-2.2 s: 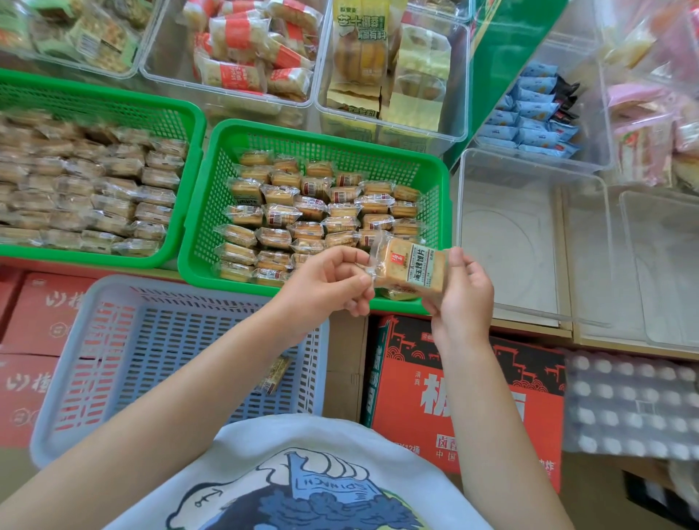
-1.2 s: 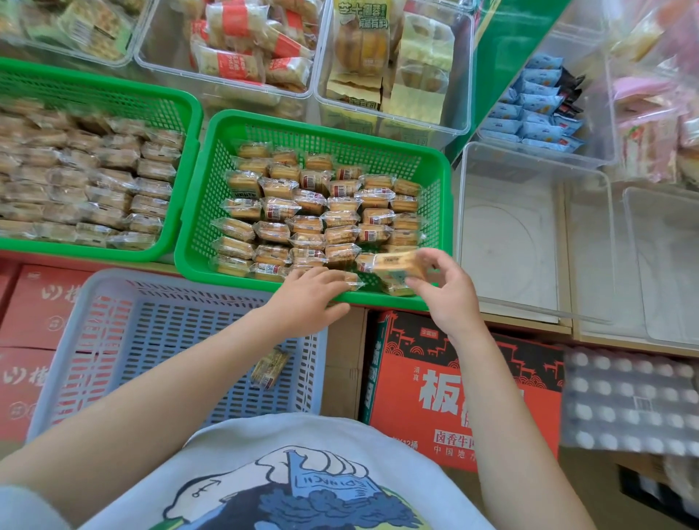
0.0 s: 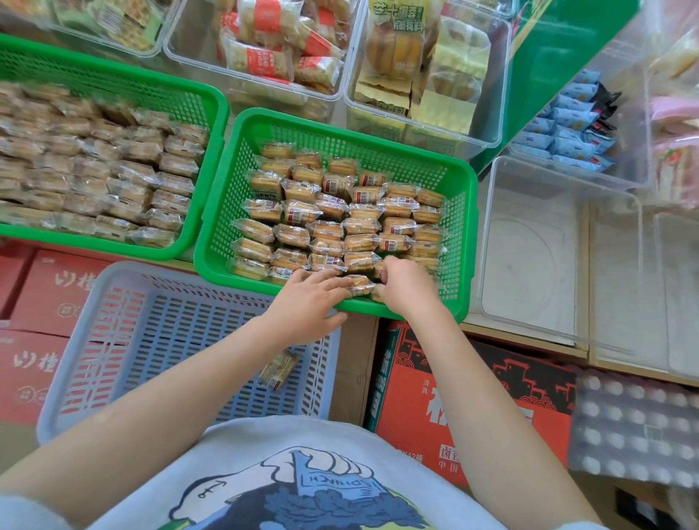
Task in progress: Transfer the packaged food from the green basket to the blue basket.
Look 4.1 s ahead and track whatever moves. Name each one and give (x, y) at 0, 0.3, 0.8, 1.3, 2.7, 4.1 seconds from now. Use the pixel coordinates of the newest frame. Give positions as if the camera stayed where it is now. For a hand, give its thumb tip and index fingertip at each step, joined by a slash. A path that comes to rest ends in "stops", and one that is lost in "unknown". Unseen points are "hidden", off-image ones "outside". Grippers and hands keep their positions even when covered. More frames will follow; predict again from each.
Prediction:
clear-wrapped toast snack packet: (358, 285) (356, 283) (393, 258) (387, 278) (393, 261) (354, 258)
left hand: (350, 310)/(353, 287) (336, 307)/(345, 284) (359, 278)/(355, 242) (348, 257)/(361, 248) (352, 282)/(354, 266) (346, 257)/(351, 251)
right hand: (387, 283)/(389, 281) (362, 281)/(371, 287) (423, 267)/(397, 262) (412, 250)/(390, 259) (412, 258)/(400, 256) (405, 250)/(403, 247)

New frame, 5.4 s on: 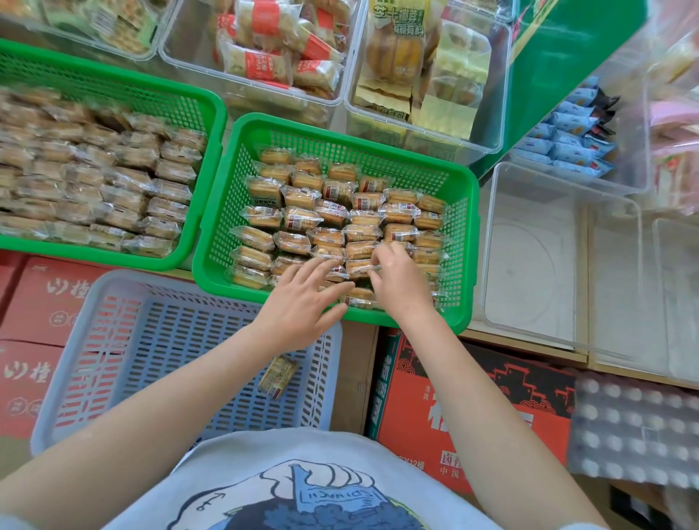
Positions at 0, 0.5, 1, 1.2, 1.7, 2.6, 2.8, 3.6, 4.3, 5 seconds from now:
clear-wrapped toast snack packet: (362, 269) (359, 276) (394, 276) (396, 274) (378, 287) (381, 270) (401, 265) (401, 288) (362, 273) hidden
left hand: (346, 301)/(348, 283) (353, 309)/(350, 289) (350, 274)/(363, 266) (366, 269)/(370, 261) (341, 263)/(353, 258) (336, 245)/(341, 257) (361, 253)/(360, 254) (351, 294)/(359, 292) (336, 288)/(337, 279) (349, 286)/(351, 279)
right hand: (370, 267)/(376, 261) (370, 274)/(372, 285) (423, 274)/(407, 268) (420, 276)/(402, 272) (401, 288)/(404, 263) (425, 265)/(422, 276) (437, 263)/(435, 267) (407, 293)/(408, 283) (381, 286)/(368, 271) (360, 270)/(364, 273)

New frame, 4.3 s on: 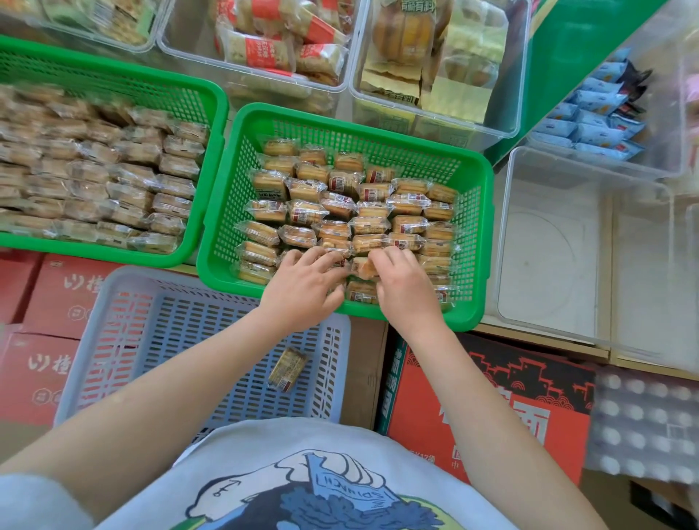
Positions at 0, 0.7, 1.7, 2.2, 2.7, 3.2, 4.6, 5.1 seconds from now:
clear-wrapped toast snack packet: (370, 243) (370, 243) (370, 243) (365, 251) (374, 251) (415, 259) (354, 328) (371, 300)
left hand: (342, 284)/(343, 273) (356, 281)/(358, 273) (357, 284)/(363, 267) (353, 283)/(349, 267) (349, 281)/(345, 260) (351, 267)/(355, 243) (304, 293)/(321, 300) (314, 277)/(323, 256)
right hand: (389, 280)/(375, 265) (367, 265)/(371, 267) (381, 251)/(377, 230) (385, 260)/(377, 235) (375, 263)/(381, 243) (429, 265)/(432, 256) (405, 327)/(385, 358) (388, 312)/(392, 294)

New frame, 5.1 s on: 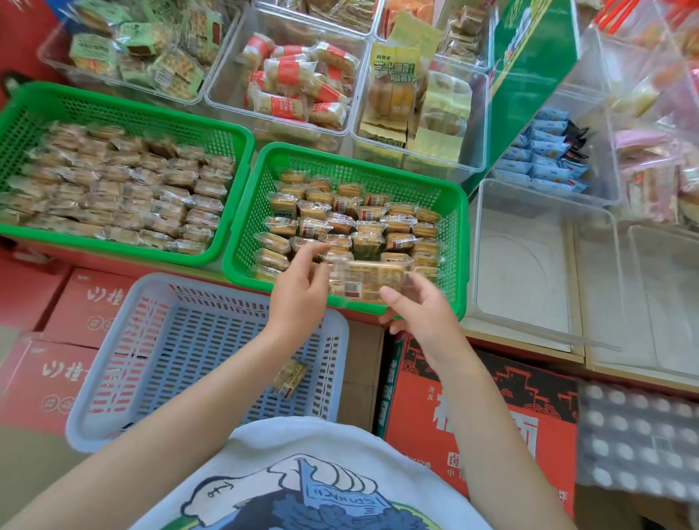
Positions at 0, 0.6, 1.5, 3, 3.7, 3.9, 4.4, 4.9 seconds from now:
clear-wrapped toast snack packet: (369, 280) (373, 254) (367, 263) stops
clear-wrapped toast snack packet: (367, 240) (367, 240) (367, 240) (364, 245) (388, 248) (377, 257) (373, 261) (365, 263)
left hand: (324, 262)/(331, 247) (348, 271)/(356, 249) (355, 269)/(358, 256) (354, 269)/(354, 259) (343, 234)/(355, 235) (349, 243)/(357, 232) (333, 245)/(343, 243) (321, 241)/(331, 257)
right hand: (383, 290)/(386, 280) (380, 262)/(381, 243) (374, 244)/(366, 226) (362, 253)/(362, 229) (402, 250)/(396, 246) (393, 253)/(380, 250) (401, 230)/(398, 245) (404, 239)/(402, 256)

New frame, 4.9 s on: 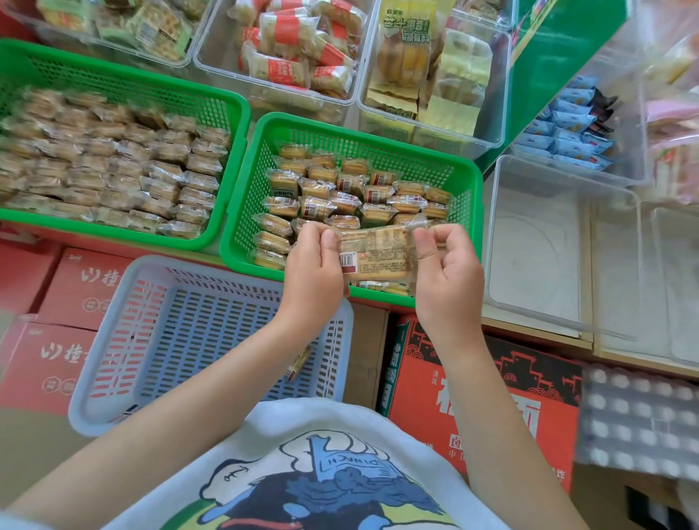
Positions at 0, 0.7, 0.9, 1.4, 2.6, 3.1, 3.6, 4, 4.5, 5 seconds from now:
clear-wrapped toast snack packet: (375, 254) (406, 221) (389, 221) (387, 217) (376, 227) stops
clear-wrapped toast snack packet: (407, 203) (407, 203) (407, 203) (407, 203) (403, 202) (391, 193) (389, 220) (387, 258) (385, 272) (407, 257)
left hand: (326, 229)/(337, 247) (371, 240)/(373, 243) (357, 242)/(360, 240) (350, 248)/(354, 220) (371, 248)/(371, 222) (368, 244)/(369, 225) (374, 195)/(387, 187) (363, 213)/(387, 224) (346, 237)/(366, 238) (360, 227)/(369, 246)
right hand: (419, 229)/(416, 247) (453, 211)/(441, 221) (411, 205)/(403, 222) (393, 226)/(393, 209) (386, 208)/(397, 209) (415, 195)/(410, 198) (420, 236)/(394, 226) (428, 235)/(421, 243) (430, 258)/(428, 260) (453, 240)/(449, 239)

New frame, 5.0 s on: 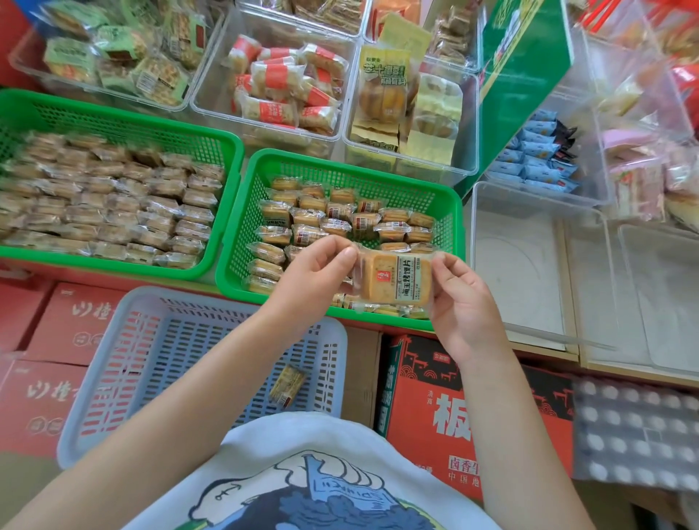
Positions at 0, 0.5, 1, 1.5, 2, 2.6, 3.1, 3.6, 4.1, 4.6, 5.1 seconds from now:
clear-wrapped toast snack packet: (394, 278) (390, 259) (390, 238) (379, 215) (391, 225) (393, 229) (394, 228) (395, 228) hidden hidden hidden
clear-wrapped toast snack packet: (394, 215) (394, 215) (394, 215) (394, 215) (394, 215) (394, 215) (391, 215) (386, 215) (385, 242) (377, 282) (390, 279)
left hand: (350, 252)/(359, 269) (352, 250)/(361, 254) (358, 250)/(360, 241) (341, 251)/(346, 221) (353, 253)/(361, 224) (360, 250)/(363, 230) (360, 251)/(365, 232) (353, 247)/(352, 228) (366, 219)/(370, 220) (328, 253)/(344, 254) (337, 254)/(346, 274)
right hand: (435, 260)/(432, 260) (431, 239)/(431, 246) (423, 219)/(408, 237) (384, 222)/(392, 210) (390, 242)/(383, 233) (399, 242)/(397, 227) (378, 213)/(384, 213) (405, 209)/(399, 214) (427, 227)/(409, 233) (423, 280)/(422, 289) (440, 276)/(431, 284)

